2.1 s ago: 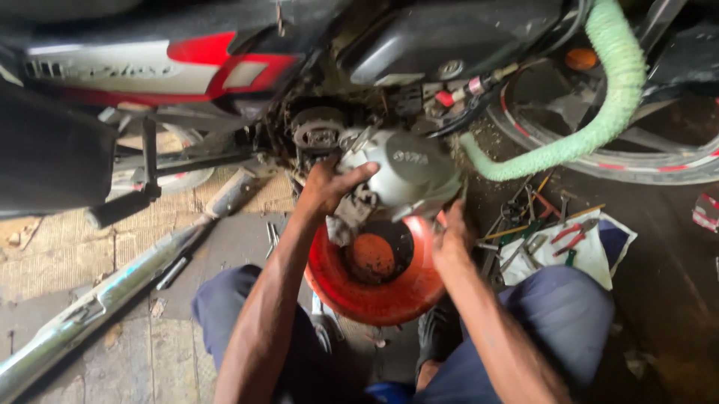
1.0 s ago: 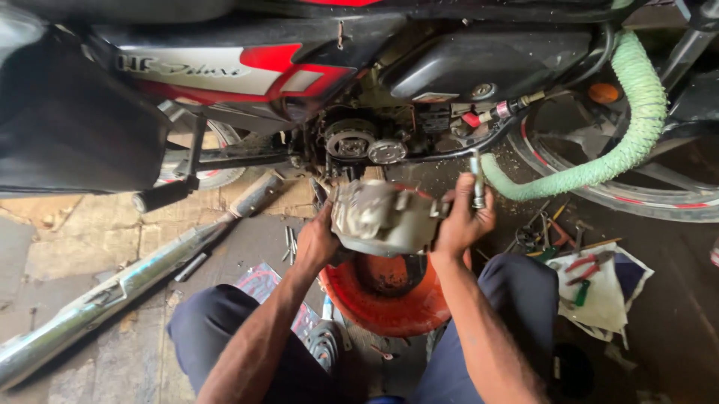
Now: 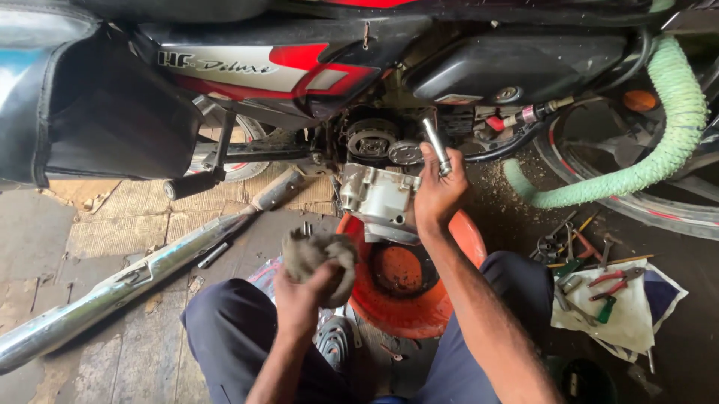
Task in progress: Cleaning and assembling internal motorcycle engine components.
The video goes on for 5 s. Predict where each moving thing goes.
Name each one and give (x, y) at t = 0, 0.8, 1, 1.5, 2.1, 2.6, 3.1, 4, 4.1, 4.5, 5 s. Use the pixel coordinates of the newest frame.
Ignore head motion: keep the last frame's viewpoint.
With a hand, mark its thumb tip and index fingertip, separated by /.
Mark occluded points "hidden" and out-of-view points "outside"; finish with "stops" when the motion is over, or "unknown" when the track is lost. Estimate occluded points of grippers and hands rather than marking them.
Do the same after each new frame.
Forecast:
silver engine clutch cover: (382, 202) (376, 199) (372, 197) (363, 200) (389, 205) (386, 203) (386, 200) (399, 207) stops
dirty grey-brown rag: (319, 260) (396, 249) (388, 234) (383, 236) (272, 350) (307, 336) (313, 339) (327, 345) stops
chrome socket wrench: (436, 147) (427, 150) (420, 151) (407, 154) (440, 151) (440, 152) (443, 150) (438, 238) (438, 246) (429, 235) (419, 230)
left hand: (325, 260)/(331, 242) (401, 251)/(396, 248) (389, 239)/(379, 235) (377, 243)/(366, 248) (251, 340)/(263, 325) (324, 356)/(307, 343) (359, 291)/(348, 252) (393, 242)/(400, 174) stops
right hand: (424, 148)/(429, 154) (419, 152)/(425, 152) (412, 155)/(418, 156) (404, 163)/(411, 156) (431, 154)/(440, 157) (431, 152)/(437, 158) (433, 152)/(437, 157) (436, 248)/(447, 242) (433, 257)/(450, 249) (433, 246)/(454, 236) (424, 242)/(438, 223)

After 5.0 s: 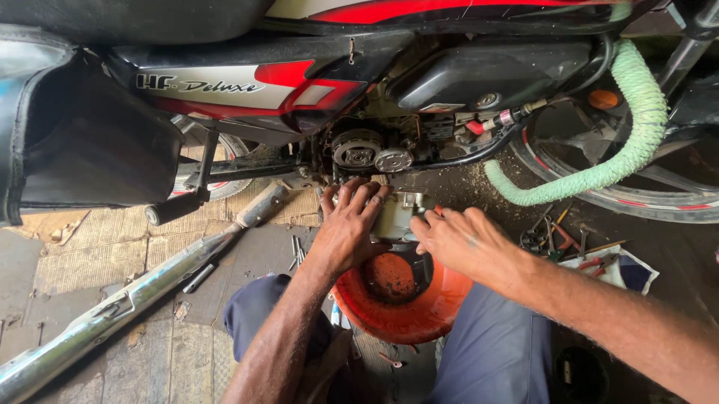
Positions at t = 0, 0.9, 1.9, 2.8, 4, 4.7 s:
silver engine clutch cover: (392, 217) (393, 217) (399, 216) (394, 216) (358, 236) (374, 230)
chrome socket wrench: (411, 237) (422, 235) (399, 257) hidden hidden hidden
left hand: (386, 253)/(387, 185) (389, 252)/(388, 185) (390, 247)/(388, 184) (378, 248)/(386, 184) (308, 255)/(294, 227) (301, 237)/(288, 233)
right hand: (418, 249)/(430, 228) (424, 247)/(425, 230) (405, 252)/(404, 228) (418, 238)/(428, 214) (374, 252)/(369, 242) (357, 263)/(367, 266)

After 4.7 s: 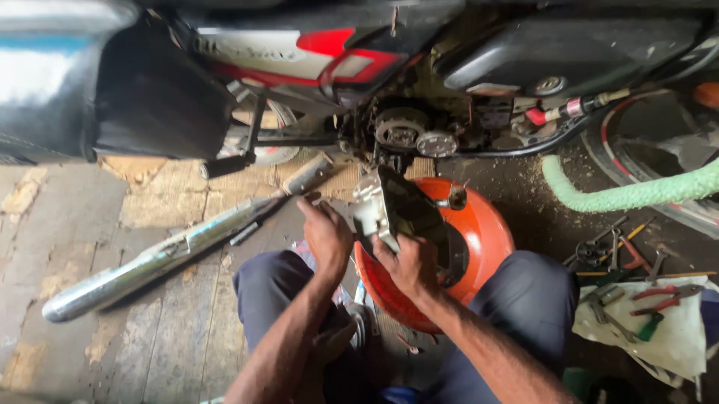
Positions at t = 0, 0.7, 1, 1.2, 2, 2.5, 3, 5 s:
silver engine clutch cover: (395, 210) (402, 212) (420, 200) (409, 199) (401, 209) (404, 210) stops
left hand: (325, 206)/(313, 200) (352, 201)/(339, 190) (384, 180)/(377, 157) (351, 172)/(344, 175) (356, 218)/(353, 217) (367, 231)/(362, 239) (364, 235)/(355, 232) (359, 200)/(373, 200)
right hand: (372, 240)/(383, 245) (378, 239)/(389, 244) (394, 218)/(404, 217) (388, 216)/(404, 230) (378, 228)/(389, 229) (380, 232)/(393, 242) (377, 236)/(394, 246) unknown

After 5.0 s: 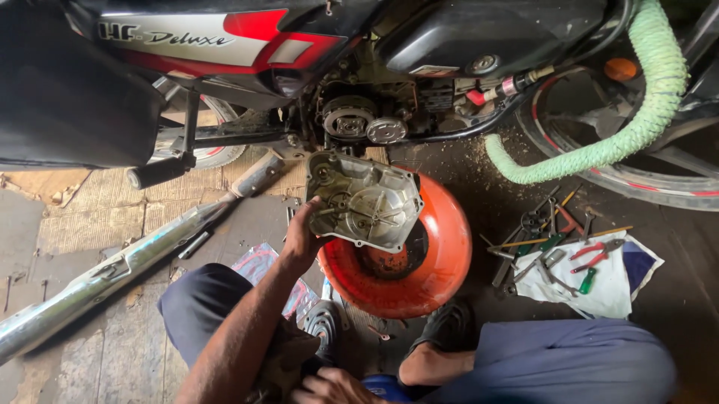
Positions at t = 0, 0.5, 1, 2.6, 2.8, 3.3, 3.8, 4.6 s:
dirty grey-brown rag: (286, 359) (286, 359) (353, 306) (337, 286) (296, 274) (348, 299) (305, 291) (389, 278)
left hand: (311, 199)/(327, 197) (303, 200)/(296, 206) (334, 334)/(339, 297) (341, 366)/(338, 325) (295, 292)/(293, 265) (354, 320)/(342, 302) (308, 290)/(295, 268) (388, 265)/(394, 251)

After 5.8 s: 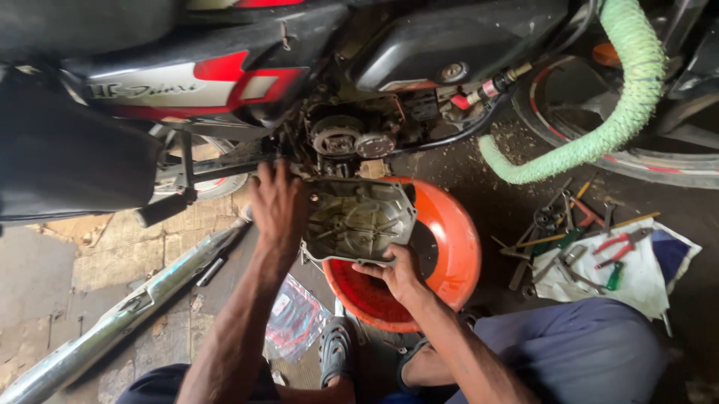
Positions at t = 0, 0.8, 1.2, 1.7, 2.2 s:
dirty grey-brown rag: (294, 202) (290, 233) (226, 216) (299, 206) (297, 267)
left hand: (296, 191)/(296, 189) (300, 234)/(300, 218) (230, 213)/(226, 182) (297, 226)/(309, 205) (290, 271)/(271, 247)

